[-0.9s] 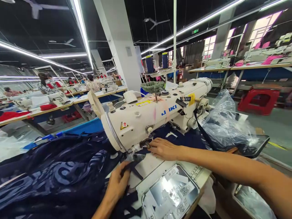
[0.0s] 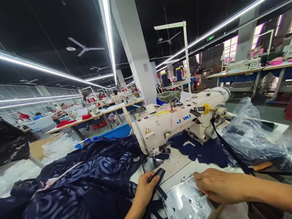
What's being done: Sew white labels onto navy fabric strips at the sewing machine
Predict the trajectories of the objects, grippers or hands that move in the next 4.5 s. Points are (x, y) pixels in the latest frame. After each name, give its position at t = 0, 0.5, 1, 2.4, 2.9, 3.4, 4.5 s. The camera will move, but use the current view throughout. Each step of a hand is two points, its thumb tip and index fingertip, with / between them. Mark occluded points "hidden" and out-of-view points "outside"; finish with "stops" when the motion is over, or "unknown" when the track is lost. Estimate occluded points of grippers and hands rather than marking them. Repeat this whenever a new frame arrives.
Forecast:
navy patterned garment with straps: (87, 189) (85, 192) (86, 192) hidden (106, 166) (105, 166) (106, 172)
white printed label: (191, 181) (161, 183) (156, 173) hidden (152, 162) stops
right hand: (216, 191)/(211, 199) (165, 180)/(165, 184) (158, 165)/(158, 169) (186, 148)/(183, 150) (188, 149)/(185, 150) (189, 146)/(186, 149) (181, 146)/(179, 146)

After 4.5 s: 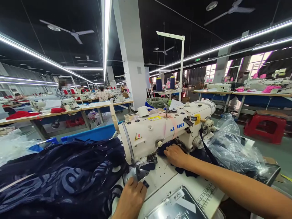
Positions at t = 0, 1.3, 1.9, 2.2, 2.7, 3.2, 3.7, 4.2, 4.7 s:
navy patterned garment with straps: (68, 192) (62, 193) outside (43, 217) (48, 206) (49, 206) (45, 207) stops
white printed label: (134, 176) (134, 176) (142, 185) (140, 185) (140, 184) (141, 185) (141, 184) hidden hidden
small navy fabric tab: (165, 152) (149, 167) (148, 169) (147, 170) (146, 173) (148, 187) (144, 190) (141, 178) (141, 178)
left hand: (139, 187)/(142, 196) (140, 188)/(141, 197) (141, 191)/(141, 199) (140, 193)/(141, 202) (142, 193)/(145, 193) (143, 194)/(144, 197) (139, 203)/(141, 208) (141, 190)/(147, 193) (139, 189)/(147, 190)
right hand: (169, 156)/(166, 156) (155, 180)/(153, 182) (154, 188)/(154, 186) (152, 183)/(152, 186) (150, 182)/(152, 188) (150, 186)/(148, 191) (154, 194)/(149, 194) (151, 177)/(144, 181) (152, 175)/(142, 177)

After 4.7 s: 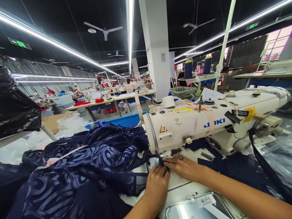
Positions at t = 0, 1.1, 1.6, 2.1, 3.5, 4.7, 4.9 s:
navy patterned garment with straps: (94, 169) (92, 166) (95, 166) (90, 169) (94, 163) (91, 163) (90, 163)
left hand: (161, 175)/(168, 178) (153, 170)/(161, 174) (151, 183)/(161, 169) (143, 166)/(152, 164) (149, 174)/(161, 165) (153, 163)/(159, 158) (154, 162)/(158, 158)
right hand: (174, 166)/(164, 165) (171, 176)/(165, 170) (171, 172)/(162, 170) (171, 171)/(165, 172) (169, 173)/(162, 166) (178, 172)/(174, 174) (178, 173)/(173, 174)

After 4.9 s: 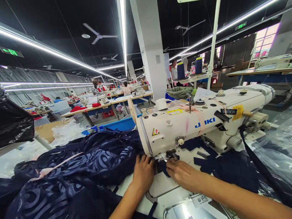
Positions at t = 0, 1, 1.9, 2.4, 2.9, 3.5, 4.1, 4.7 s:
navy patterned garment with straps: (87, 170) (87, 172) (95, 171) (90, 164) (97, 148) hidden hidden hidden
navy patterned garment with straps: hidden hidden outside outside (68, 199) (104, 181) (93, 189) (78, 191)
white printed label: hidden hidden hidden hidden hidden (203, 215) outside (164, 187)
left hand: (151, 165)/(155, 161) (142, 169)/(147, 169) outside unknown
right hand: (175, 174)/(171, 176) (176, 162)/(173, 165) (159, 194)/(152, 199) (113, 168)/(112, 163) unknown

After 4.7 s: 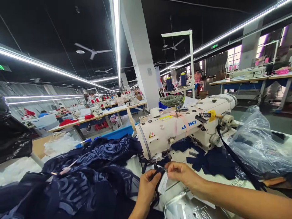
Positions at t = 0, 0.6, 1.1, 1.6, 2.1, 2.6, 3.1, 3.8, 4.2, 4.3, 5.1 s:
navy patterned garment with straps: (87, 195) (90, 189) (87, 190) (85, 191) (96, 179) (94, 181) (78, 202) (84, 202) (87, 198) stops
white printed label: (163, 182) (160, 171) (157, 170) (156, 169) (159, 171) (154, 166) (149, 172) (155, 179) (156, 177) stops
small navy fabric tab: hidden hidden hidden hidden hidden hidden (176, 148) (164, 179) (163, 180) (163, 179) (163, 183)
left hand: (163, 173)/(162, 178) (163, 173)/(162, 175) (159, 171)/(157, 175) (159, 171)/(157, 174) (158, 170)/(157, 177) (159, 173)/(161, 179) (160, 184)/(160, 186) (155, 185)/(157, 189) (159, 184)/(160, 188) (159, 184)/(160, 188) (158, 185)/(159, 191)
right hand: (168, 176)/(171, 176) (163, 169)/(164, 170) (160, 206)/(164, 206) unknown

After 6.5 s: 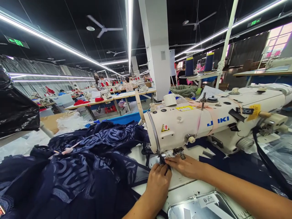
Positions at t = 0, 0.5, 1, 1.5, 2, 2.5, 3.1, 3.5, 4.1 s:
left hand: (163, 175)/(170, 174) (163, 169)/(169, 172) (149, 170)/(159, 168) (159, 169)/(164, 170) (161, 170)/(166, 171) (158, 175)/(166, 170) (157, 179)/(166, 169) (154, 178)/(164, 170) (152, 176)/(164, 168)
right hand: (176, 164)/(164, 163) (174, 162)/(164, 160) (171, 176)/(165, 167) (171, 172)/(163, 167) (171, 169)/(166, 169) (172, 160)/(169, 161) (172, 169)/(166, 170) (172, 169)/(167, 170) (170, 171)/(165, 168)

